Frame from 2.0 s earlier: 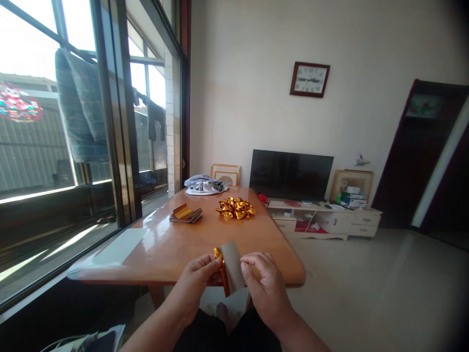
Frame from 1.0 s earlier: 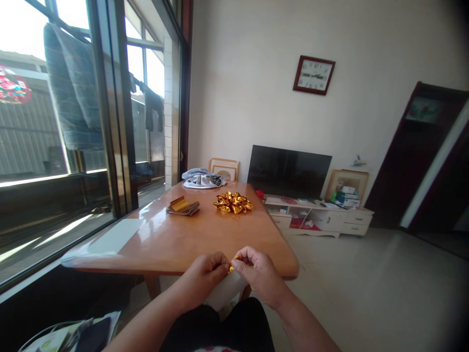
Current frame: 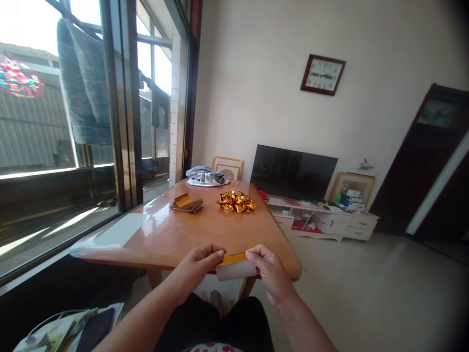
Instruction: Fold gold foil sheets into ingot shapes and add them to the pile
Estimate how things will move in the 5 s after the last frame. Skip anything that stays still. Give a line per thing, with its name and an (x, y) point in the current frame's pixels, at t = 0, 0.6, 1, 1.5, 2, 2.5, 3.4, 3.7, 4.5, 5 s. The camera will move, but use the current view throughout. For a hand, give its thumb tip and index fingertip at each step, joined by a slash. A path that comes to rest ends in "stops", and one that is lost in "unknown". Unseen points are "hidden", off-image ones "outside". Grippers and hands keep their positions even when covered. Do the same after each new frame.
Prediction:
gold foil sheet: (236, 266) (231, 258) (232, 253) (232, 251) (232, 247) (232, 245) (230, 240) stops
left hand: (226, 255)/(226, 256) (222, 246)/(221, 245) (223, 243)/(226, 241) (223, 240)/(227, 240) (221, 241)/(228, 239) (228, 237)/(225, 247) (226, 241)/(224, 245) (229, 241)/(224, 247) (225, 237)/(227, 238) (225, 238)/(226, 241)
right hand: (249, 252)/(252, 259) (244, 251)/(244, 242) (247, 264)/(238, 248) (246, 255)/(240, 254) (246, 255)/(241, 254) (246, 253)/(243, 251) (237, 242)/(235, 246) (242, 244)/(240, 247) (244, 242)/(246, 246) (238, 244)/(234, 240)

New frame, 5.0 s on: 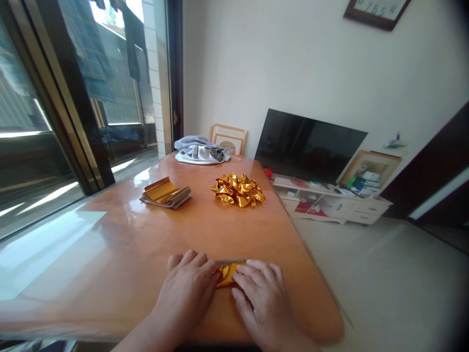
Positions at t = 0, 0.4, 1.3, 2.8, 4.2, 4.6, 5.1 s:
left hand: (218, 273)/(219, 276) (208, 274)/(213, 266) (206, 278)/(212, 255) (218, 284)/(223, 284) (220, 273)/(220, 282) (223, 275)/(226, 276) (224, 275)/(226, 276)
right hand: (240, 289)/(232, 279) (239, 292)/(233, 281) (240, 289)/(235, 276) (245, 286)/(241, 273) (248, 283)/(240, 270) (248, 285)/(243, 269) (225, 309)/(224, 276)

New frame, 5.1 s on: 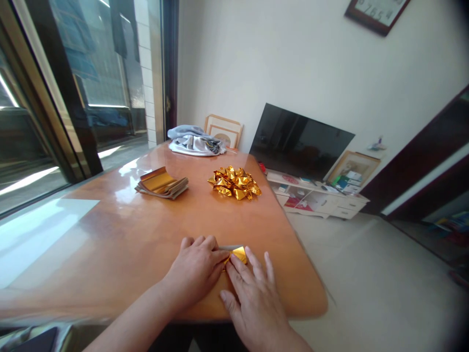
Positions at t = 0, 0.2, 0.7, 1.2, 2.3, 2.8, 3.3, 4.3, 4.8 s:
left hand: (226, 261)/(227, 262) (225, 262)/(227, 261) (225, 261)/(225, 263) (211, 260)/(229, 256) (209, 266)/(224, 263) (211, 265)/(217, 272) (213, 262)/(215, 273) (211, 256)/(221, 246) (216, 253)/(220, 259)
right hand: (227, 291)/(226, 262) (231, 290)/(231, 264) (242, 288)/(242, 260) (223, 293)/(226, 268) (204, 306)/(210, 280) (236, 291)/(242, 270) (233, 266)/(229, 267) (238, 258)/(234, 260) (241, 259)/(238, 247)

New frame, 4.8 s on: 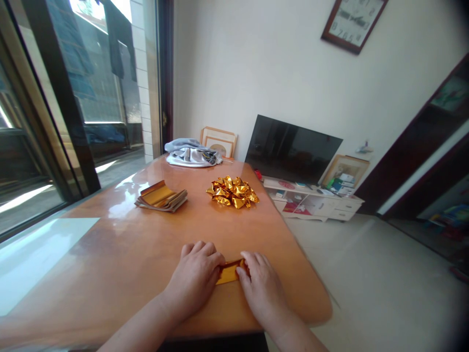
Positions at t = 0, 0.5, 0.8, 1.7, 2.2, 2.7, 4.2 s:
gold foil sheet: (229, 272) (230, 270) (227, 272) (234, 270) (232, 271) (222, 274) (216, 275)
left hand: (219, 264)/(223, 270) (219, 267)/(220, 278) (212, 267)/(212, 277) (232, 287)/(234, 274) (235, 289)/(233, 279) (206, 288)/(215, 281) (207, 276)/(209, 276)
right hand: (244, 269)/(241, 256) (245, 269)/(243, 276) (245, 269)/(243, 276) (249, 271)/(244, 274) (238, 273)/(233, 259) (239, 277)/(233, 261) (225, 282)/(221, 282)

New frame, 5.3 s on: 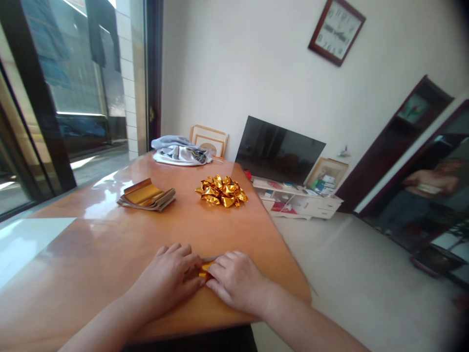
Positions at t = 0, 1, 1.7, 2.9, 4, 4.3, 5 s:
gold foil sheet: (206, 267) (204, 264) (206, 263) (209, 263) (217, 259) (221, 259) (221, 271)
left hand: (201, 276)/(197, 276) (191, 266)/(198, 271) (194, 272)/(198, 277) (196, 276)/(201, 277) (202, 279)/(215, 273) (203, 284)/(213, 278) (213, 297)/(218, 288)
right hand: (208, 284)/(212, 277) (212, 270)/(211, 275) (217, 264)/(217, 270) (219, 273)/(212, 276) (214, 282)/(213, 275) (211, 301)/(222, 278) (209, 312)/(219, 282)

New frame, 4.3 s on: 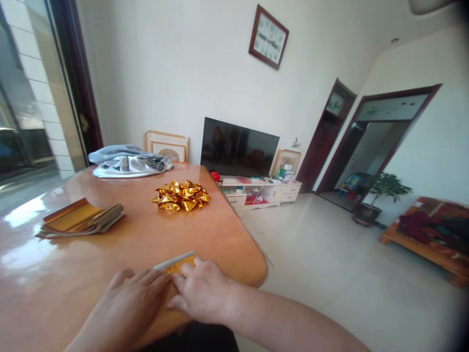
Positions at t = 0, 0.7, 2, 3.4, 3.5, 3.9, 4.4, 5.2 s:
gold foil sheet: (176, 265) (173, 277) (178, 273) (181, 278) (181, 277) (186, 272) stops
left hand: (157, 296)/(170, 286) (163, 305)/(172, 294) (160, 298)/(171, 285) (177, 288)/(170, 300) (179, 286)/(171, 294) (183, 282)/(179, 281) (184, 277)/(179, 282) (186, 280)/(179, 279)
right hand: (163, 310)/(178, 283) (160, 320)/(174, 288) (157, 323)/(175, 288) (221, 276)/(216, 274) (218, 277)/(213, 274) (201, 272)/(197, 272) (203, 268)/(200, 268) (199, 269)/(201, 271)

